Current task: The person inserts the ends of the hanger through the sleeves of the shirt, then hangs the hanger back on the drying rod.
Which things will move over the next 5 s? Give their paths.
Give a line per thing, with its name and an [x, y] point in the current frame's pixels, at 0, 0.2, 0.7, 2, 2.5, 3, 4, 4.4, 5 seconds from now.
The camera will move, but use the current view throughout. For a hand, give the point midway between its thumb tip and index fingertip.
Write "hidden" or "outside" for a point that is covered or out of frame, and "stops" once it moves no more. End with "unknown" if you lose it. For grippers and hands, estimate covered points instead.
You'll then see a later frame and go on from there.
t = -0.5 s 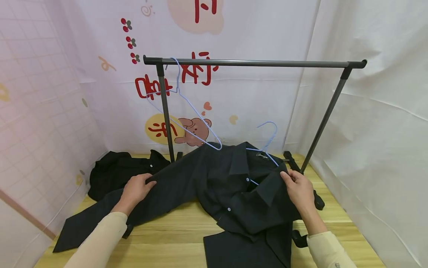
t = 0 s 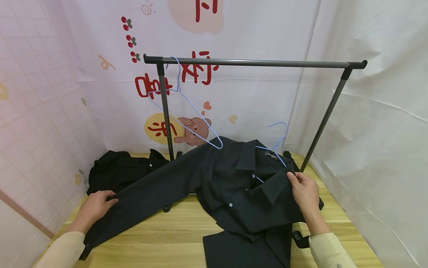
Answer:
dark long-sleeved button shirt: [233, 194] [234, 192] [235, 189] [242, 187] [243, 187] [241, 184] [239, 184] stops
light blue wire hanger: [275, 152] [277, 152] [284, 151] [299, 147] [300, 148] [314, 147] [313, 152] stops
left hand: [116, 200] [107, 205] [109, 192] [199, 187] [204, 195] [157, 170] [174, 205] [150, 186] [156, 225]
right hand: [293, 175] [295, 175] [299, 176] [310, 175] [311, 176] [318, 178] [316, 181] stops

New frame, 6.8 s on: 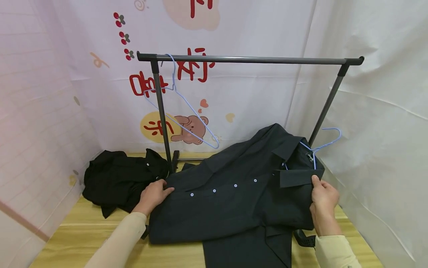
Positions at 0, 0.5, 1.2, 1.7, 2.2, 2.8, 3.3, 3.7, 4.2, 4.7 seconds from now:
left hand: [169, 189] [167, 180] [177, 175] [156, 162] [155, 173] [160, 184] [196, 206] [222, 264] [216, 230] [164, 212]

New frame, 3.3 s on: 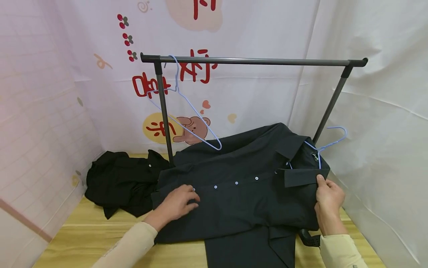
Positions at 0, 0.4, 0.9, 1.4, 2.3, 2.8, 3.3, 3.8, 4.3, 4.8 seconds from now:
dark long-sleeved button shirt: [239, 188] [239, 188] [239, 188] [240, 189] [240, 189] [252, 186] [301, 171] [305, 170] [307, 174] [308, 175]
light blue wire hanger: [318, 151] [316, 151] [318, 151] [318, 150] [310, 145] [322, 127] [360, 83] [336, 87] [332, 95] [333, 96]
left hand: [199, 207] [225, 266] [219, 231] [166, 213] [171, 142] stops
right hand: [320, 178] [318, 177] [319, 178] [318, 178] [316, 176] [332, 156] [385, 110] [357, 109] [349, 106] [321, 109]

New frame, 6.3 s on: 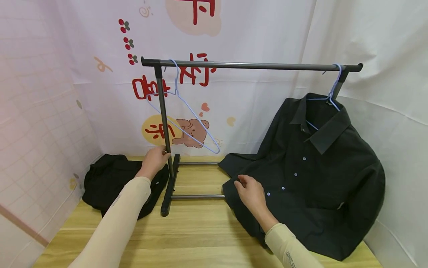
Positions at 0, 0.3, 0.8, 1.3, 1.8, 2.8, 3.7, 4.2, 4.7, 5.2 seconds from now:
black button shirt: [120, 179] [120, 179] [126, 181] [132, 184] [139, 188] hidden [203, 206] [208, 206] [216, 206] [221, 204]
left hand: [168, 153] [148, 158] [126, 179] unknown
right hand: [237, 179] [221, 188] [196, 195] [194, 198] [186, 191] unknown

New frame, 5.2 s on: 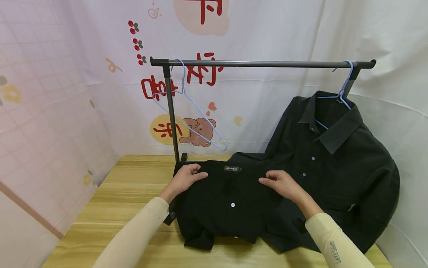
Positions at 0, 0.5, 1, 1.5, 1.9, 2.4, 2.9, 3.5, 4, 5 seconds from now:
black button shirt: [226, 201] [229, 208] [227, 212] stops
light blue wire hanger: [187, 112] [187, 112] [187, 112] [187, 112] [187, 112] [187, 112] [187, 112] [187, 112] [188, 112] [225, 106]
left hand: [206, 175] [201, 177] [200, 189] [213, 195] [214, 190] [200, 188] stops
right hand: [266, 182] [260, 179] [255, 193] [233, 195] [233, 194] [236, 185] [235, 157] [213, 117] [201, 112] [251, 112]

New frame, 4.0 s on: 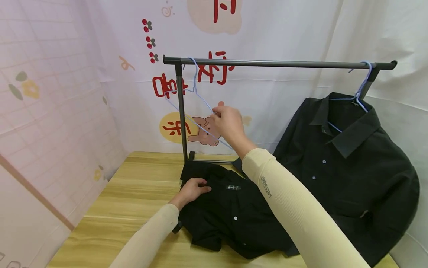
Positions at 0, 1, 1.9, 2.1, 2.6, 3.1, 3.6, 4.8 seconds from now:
light blue wire hanger: [199, 111] [236, 105] [267, 160] [271, 168] [264, 177] [245, 181] [235, 185] [236, 190]
left hand: [210, 187] [210, 188] [210, 187] [210, 187] [213, 184] [220, 180] [226, 175] [217, 186]
right hand: [212, 111] [263, 112] [298, 158] [302, 164] [293, 171] [270, 175] [255, 179] [236, 181]

